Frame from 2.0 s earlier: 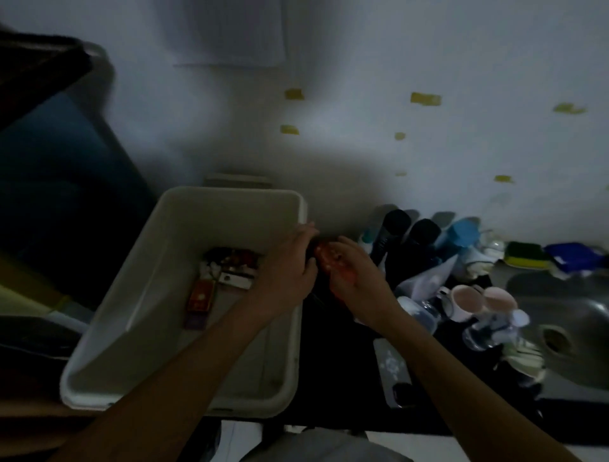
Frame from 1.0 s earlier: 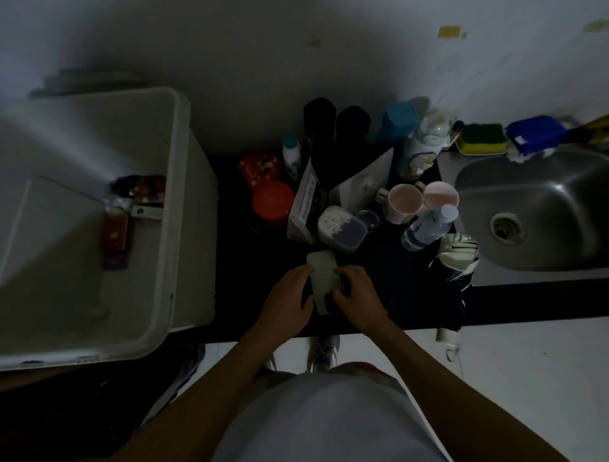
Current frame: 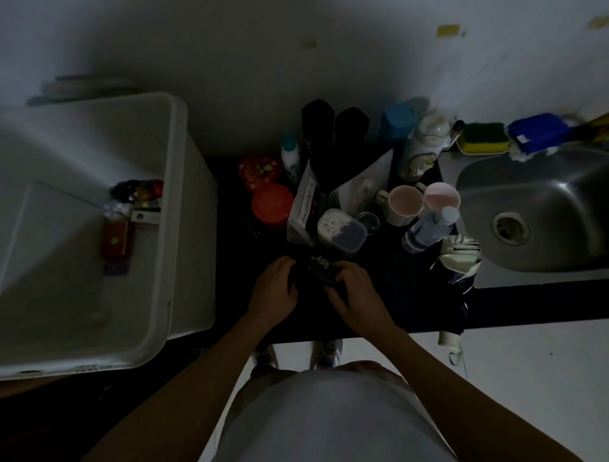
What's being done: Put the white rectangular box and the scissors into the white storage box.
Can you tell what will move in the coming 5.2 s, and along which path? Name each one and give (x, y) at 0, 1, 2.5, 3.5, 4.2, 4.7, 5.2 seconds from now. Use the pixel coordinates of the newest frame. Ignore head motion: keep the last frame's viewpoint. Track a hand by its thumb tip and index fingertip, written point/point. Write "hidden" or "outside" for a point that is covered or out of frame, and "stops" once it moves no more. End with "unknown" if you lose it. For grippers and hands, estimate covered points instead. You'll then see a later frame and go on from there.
white rectangular box: (319, 269) (315, 274) (224, 172) (71, 169) (155, 216) (158, 236) (154, 236)
black scissors: hidden hidden (160, 141) (61, 180) (133, 218) (153, 238) (156, 236)
left hand: (293, 283)/(297, 266) (266, 271)/(275, 248) (183, 150)/(178, 148) (81, 194)/(73, 168) (134, 228)/(147, 230) (147, 258)/(160, 243) (145, 268)/(155, 243)
right hand: (328, 290)/(335, 284) (338, 258)/(331, 263) (268, 119)/(261, 140) (108, 167)/(110, 176) (167, 217)/(176, 216) (182, 238)/(185, 240) (173, 249)/(175, 242)

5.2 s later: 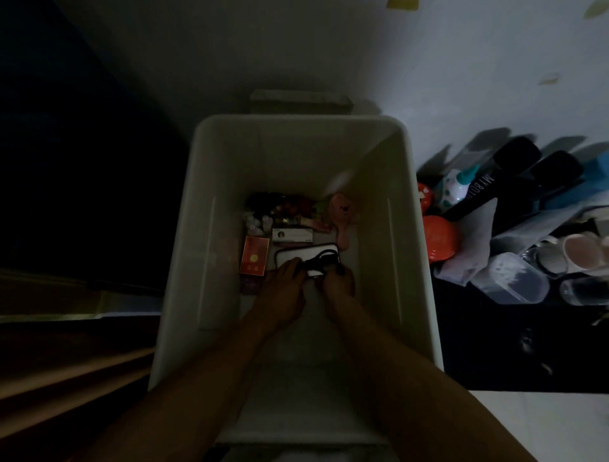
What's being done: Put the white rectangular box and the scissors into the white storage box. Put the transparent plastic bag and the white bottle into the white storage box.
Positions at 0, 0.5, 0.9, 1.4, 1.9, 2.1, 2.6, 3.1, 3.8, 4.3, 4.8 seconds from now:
left hand: (297, 293)/(303, 266) (292, 292)/(301, 258) (290, 285)/(302, 256) (293, 277)/(298, 248) (340, 255)/(332, 214) (385, 228)/(377, 187) (529, 256)/(534, 216) (575, 293)/(584, 261) (526, 285)/(529, 252) (519, 272)/(505, 260) (493, 257)/(488, 268)
right hand: (325, 275)/(321, 267) (326, 268)/(329, 265) (326, 266)/(327, 266) (318, 271)/(321, 254) (348, 241)/(344, 207) (408, 222)/(411, 179) (549, 248)/(545, 216) (584, 277)/(577, 253) (560, 279)/(548, 257) (540, 264)/(525, 249) (522, 275)/(506, 254)

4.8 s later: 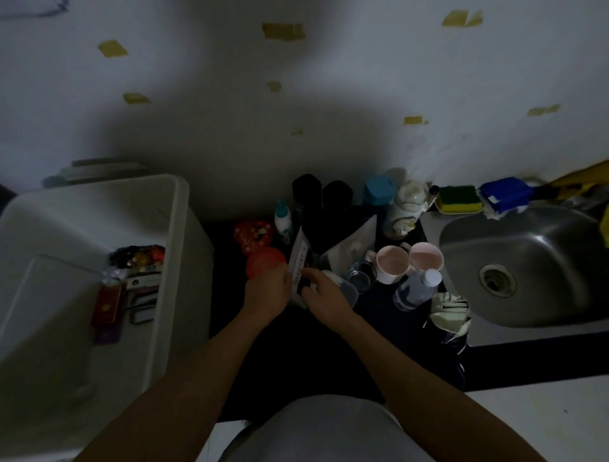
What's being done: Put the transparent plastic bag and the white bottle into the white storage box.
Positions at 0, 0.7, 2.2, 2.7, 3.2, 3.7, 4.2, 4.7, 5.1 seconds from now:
pouch with dark red label: (299, 266) (285, 257) (91, 296) (99, 349) (108, 382) (108, 379) (112, 378) (97, 378) (97, 378)
left hand: (286, 275)/(284, 285) (259, 264)/(248, 277) (20, 276)/(22, 278) (66, 320)/(69, 306) (92, 363)/(102, 329) (90, 377)/(108, 338) (96, 373)/(106, 363) (96, 354)/(106, 335) (78, 317)/(90, 306)
right hand: (305, 287)/(301, 270) (299, 264)/(299, 253) (102, 268)/(105, 274) (114, 337)/(111, 335) (118, 373)/(136, 366) (91, 390)/(133, 360) (102, 396)/(126, 378) (90, 370)/(121, 346) (44, 319)/(65, 302)

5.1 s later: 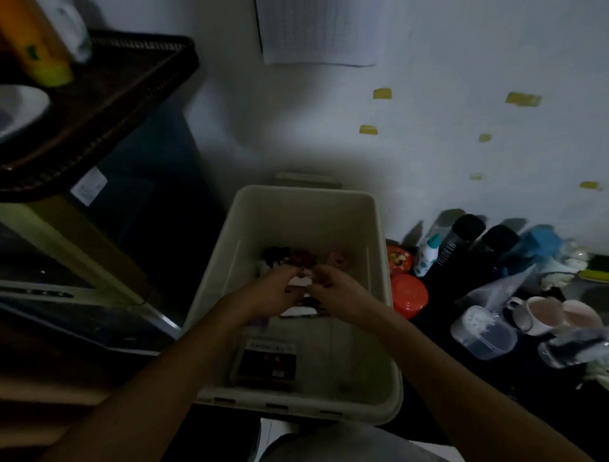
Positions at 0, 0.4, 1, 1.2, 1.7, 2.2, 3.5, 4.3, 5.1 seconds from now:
transparent plastic bag: (501, 290) (501, 290) (501, 290) (501, 290) (503, 288) (504, 288) (478, 229) (316, 217) (286, 294)
left hand: (303, 292)/(309, 286) (380, 257)/(383, 245) (517, 301)/(510, 280) (525, 306)/(517, 292) (515, 299)/(507, 293) (538, 295)/(525, 289) (482, 231)/(516, 213) (292, 205)/(322, 193) (271, 273)/(276, 274)
right hand: (303, 286)/(303, 277) (390, 248)/(385, 230) (533, 291)/(523, 277) (554, 305)/(540, 295) (553, 310)/(539, 301) (546, 307)/(535, 296) (549, 229)/(549, 220) (365, 214)/(364, 223) unknown

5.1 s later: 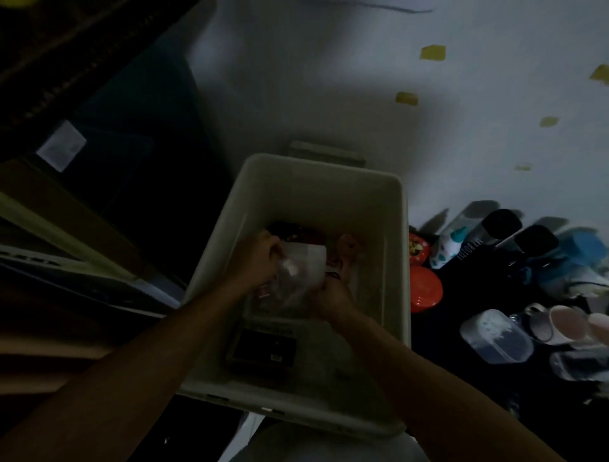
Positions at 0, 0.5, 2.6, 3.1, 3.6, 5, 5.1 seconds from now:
transparent plastic bag: (290, 277) (287, 283) (294, 280) (297, 275) (292, 298) (277, 333) (276, 333)
left hand: (276, 258)/(281, 258) (282, 293)/(281, 277) (268, 256)/(270, 256) (276, 259)/(281, 261) (292, 266)/(284, 254) (277, 325)/(282, 288) (276, 327)/(282, 288)

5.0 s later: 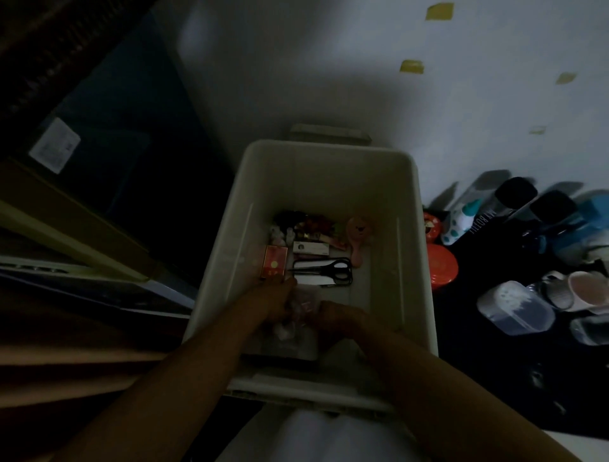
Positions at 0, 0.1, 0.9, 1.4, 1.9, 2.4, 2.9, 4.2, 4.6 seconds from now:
white bottle with domed lid: (608, 241) (608, 241) (608, 241) (608, 241) (608, 241) (608, 241) (605, 236) outside (585, 158)
left hand: (294, 315)/(294, 277) (292, 316)/(294, 277) (334, 284)/(337, 256) (424, 247)/(417, 216) (541, 245)/(542, 212) outside outside outside outside
right hand: (301, 316)/(302, 317) (302, 323)/(304, 323) (342, 271)/(334, 263) (446, 222)/(439, 201) (572, 230)/(567, 210) outside outside outside outside

